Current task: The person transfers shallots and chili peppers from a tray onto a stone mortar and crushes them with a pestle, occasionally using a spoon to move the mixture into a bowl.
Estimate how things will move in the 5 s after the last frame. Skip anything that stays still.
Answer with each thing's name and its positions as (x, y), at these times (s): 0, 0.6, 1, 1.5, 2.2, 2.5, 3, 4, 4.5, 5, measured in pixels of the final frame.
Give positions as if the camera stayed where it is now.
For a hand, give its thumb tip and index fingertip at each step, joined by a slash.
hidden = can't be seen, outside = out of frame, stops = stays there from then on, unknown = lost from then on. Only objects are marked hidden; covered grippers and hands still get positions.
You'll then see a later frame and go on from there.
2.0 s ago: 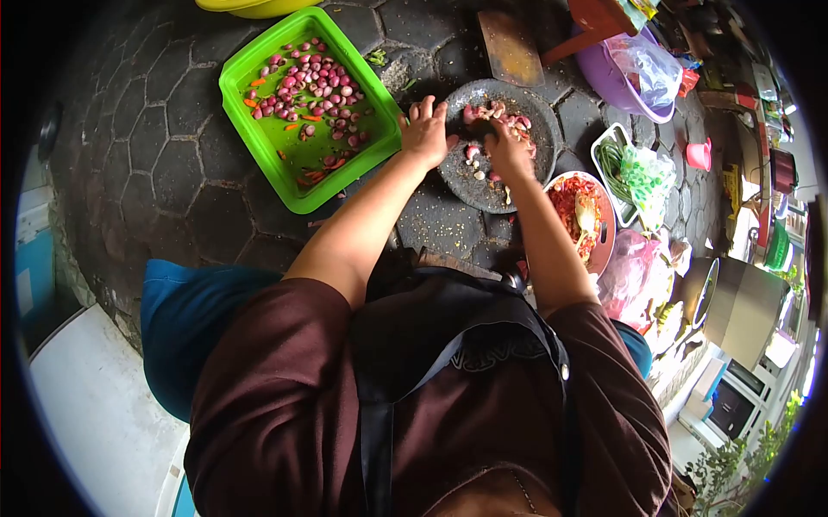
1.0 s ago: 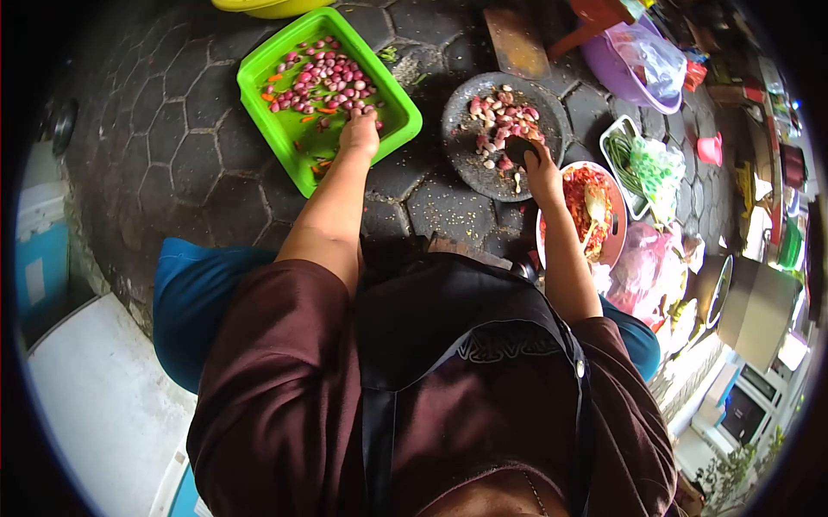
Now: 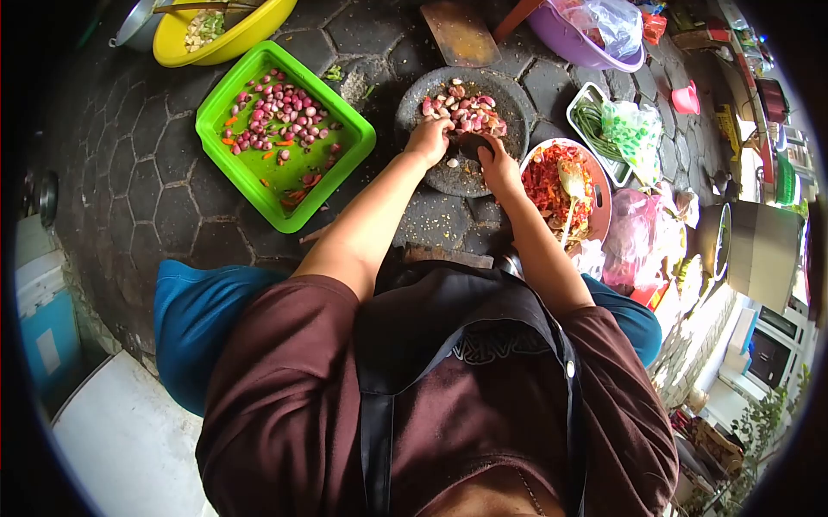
dark stone pestle: (474, 146) (457, 123) (466, 117) (453, 120) (471, 155) (474, 140) (476, 141) (471, 140) (468, 150) (482, 149)
left hand: (445, 134)/(451, 127) (429, 134)/(430, 129) (425, 134)/(432, 130) (412, 136)/(415, 129) (445, 158)/(443, 146) (452, 162)/(451, 149) (449, 161)/(444, 150) (444, 161)/(440, 153) (423, 139)/(422, 133) (338, 149)/(334, 145)
right hand: (481, 151)/(488, 137) (460, 138)/(469, 115) (475, 123)/(480, 106) (461, 124)/(466, 106) (476, 166)/(483, 144) (482, 147)/(487, 128) (486, 148)/(492, 129) (475, 152)/(484, 130) (473, 156)/(480, 136) (492, 149)/(497, 137)

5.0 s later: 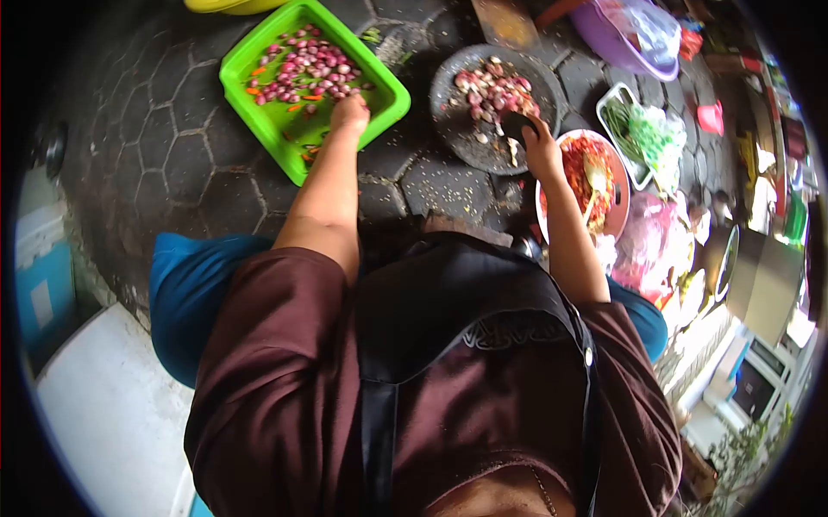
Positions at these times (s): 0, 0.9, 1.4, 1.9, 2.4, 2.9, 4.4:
dark stone pestle: (516, 127) (503, 130) (506, 105) (499, 110) (488, 117) (538, 114) (680, 167)
round bowl of chopped red chilies: (586, 186) (586, 186) (586, 186) (586, 186) (586, 186) (586, 186) (612, 207)
left hand: (367, 110)/(363, 106) (478, 113)/(477, 105) (469, 111)/(467, 107) (456, 126)/(459, 115) (461, 131)/(463, 122) (495, 154)/(499, 147) (557, 199)/(552, 195)
right hand: (527, 128)/(532, 118) (512, 140)/(519, 123) (511, 121)/(524, 99) (503, 127)/(515, 103) (491, 138)/(498, 119) (558, 117)/(553, 109) (699, 172)/(690, 156)

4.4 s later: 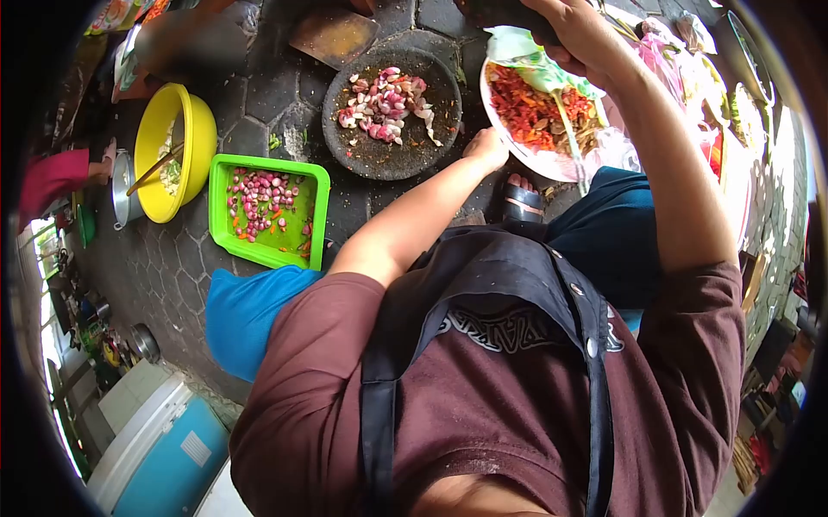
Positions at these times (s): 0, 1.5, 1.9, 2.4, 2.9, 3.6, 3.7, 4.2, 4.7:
dark stone pestle: (511, 16) (417, 100) (430, 128) (380, 134) (391, 117) (386, 136) (383, 133) (392, 125) (400, 131)
round bowl of chopped red chilies: (546, 110) (524, 113) stops
left hand: (502, 141)/(500, 140) (296, 190)/(282, 190) (293, 194)/(290, 187) (350, 146)/(345, 143) (390, 140)/(389, 135) (389, 149)/(388, 144) (388, 151)/(388, 146) (383, 149)/(385, 133) (364, 140)/(361, 129)
right hand: outside (428, 81)/(423, 76) (432, 120)/(437, 108) (391, 140)/(384, 117) (404, 120)/(399, 97) (397, 149)/(390, 124) (394, 141)/(387, 118) (397, 121)/(398, 104) (408, 127)/(408, 109)

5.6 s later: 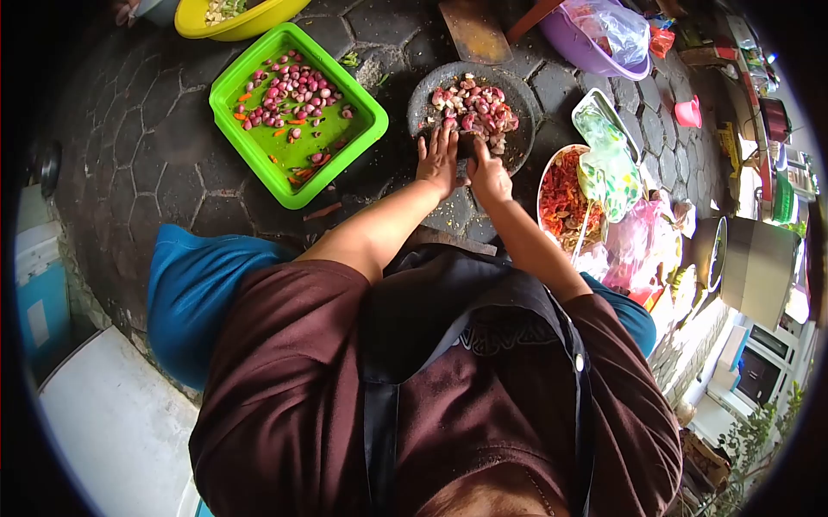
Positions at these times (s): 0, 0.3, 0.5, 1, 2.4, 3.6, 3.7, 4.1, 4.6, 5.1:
dark stone pestle: (467, 146) (487, 132) (470, 139) (484, 146) (466, 141) (473, 144) (474, 144) (466, 136) (468, 127) (470, 126)
left hand: (467, 179)/(454, 130) (459, 150)/(448, 114) (397, 110)/(384, 91) (355, 117)/(352, 104) (449, 133)/(444, 127) unknown
right hand: (473, 160)/(480, 140) (497, 133)/(503, 119) (480, 142)/(484, 127) (496, 148)/(501, 135) (471, 152)/(478, 134) unknown

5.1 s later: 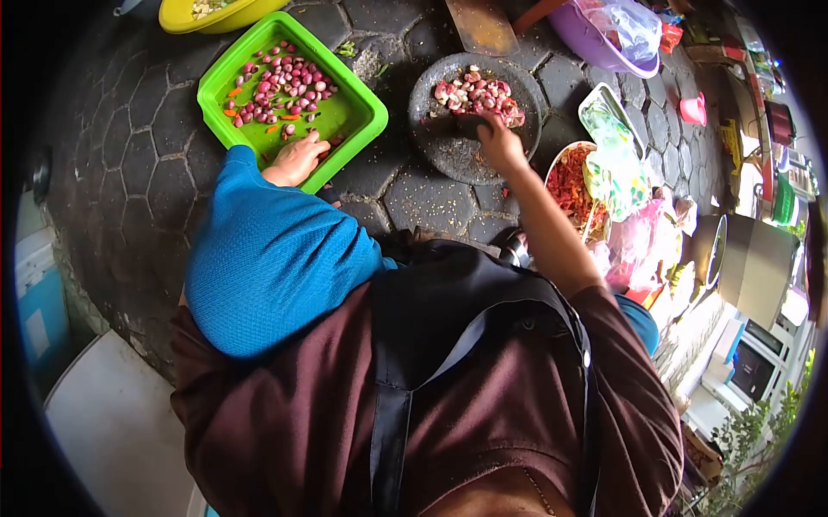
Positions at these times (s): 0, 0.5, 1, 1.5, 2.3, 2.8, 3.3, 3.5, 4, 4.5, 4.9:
dark stone pestle: (471, 125) (486, 146) (459, 131) (456, 131) (485, 123) (482, 127) (486, 118) (473, 122) (477, 136) (497, 154) (486, 158)
small orange chili pepper: hidden (437, 130) hidden hidden (458, 123) (458, 123) hidden hidden hidden hidden hidden
left hand: (315, 160)/(322, 151) (430, 135)/(433, 127) (412, 143)/(410, 140) (422, 149)/(419, 145) (442, 133)/(441, 129) (418, 145)/(411, 146) (412, 148)/(413, 145) (405, 141)/(401, 137) (374, 110)/(376, 99) (270, 177)/(269, 166) (283, 171)/(280, 154)
right hand: (485, 129)/(489, 115) (496, 152)/(500, 138) (465, 148)/(471, 123) (464, 145)/(472, 124) (493, 132)/(498, 114) (497, 128)/(499, 115) (500, 115)/(502, 103) (482, 125)/(487, 110) (488, 139)/(492, 126) (506, 159)/(510, 141) (500, 160)/(506, 146)

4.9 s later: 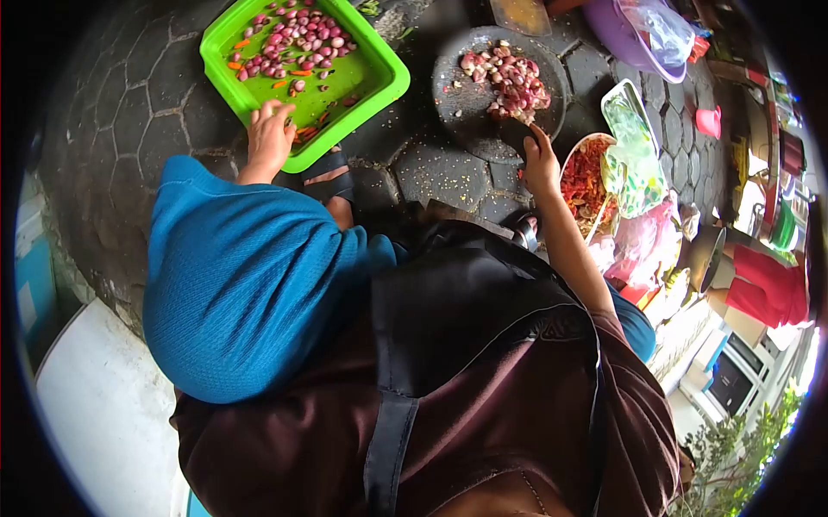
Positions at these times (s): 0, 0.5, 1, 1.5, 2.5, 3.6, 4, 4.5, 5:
dark stone pestle: (516, 134) (510, 110) (506, 107) (514, 107) (519, 114) (511, 84) (509, 88) (512, 126) (518, 140)
left hand: (294, 126)/(293, 107) (260, 121)/(246, 116) (323, 104)/(327, 80) (346, 99)/(362, 89) (361, 80)/(363, 61) (350, 94)/(360, 86) (404, 74)/(402, 65) (321, 69)/(318, 54) (240, 124)/(231, 114)
right hand: (531, 139)/(537, 126) (520, 115)/(527, 100) (518, 110)/(526, 95) (528, 111)/(533, 97) (529, 125)/(537, 107) (519, 93)/(527, 77) (519, 97)/(522, 79) (514, 148)/(526, 120) (386, 148)/(375, 143)

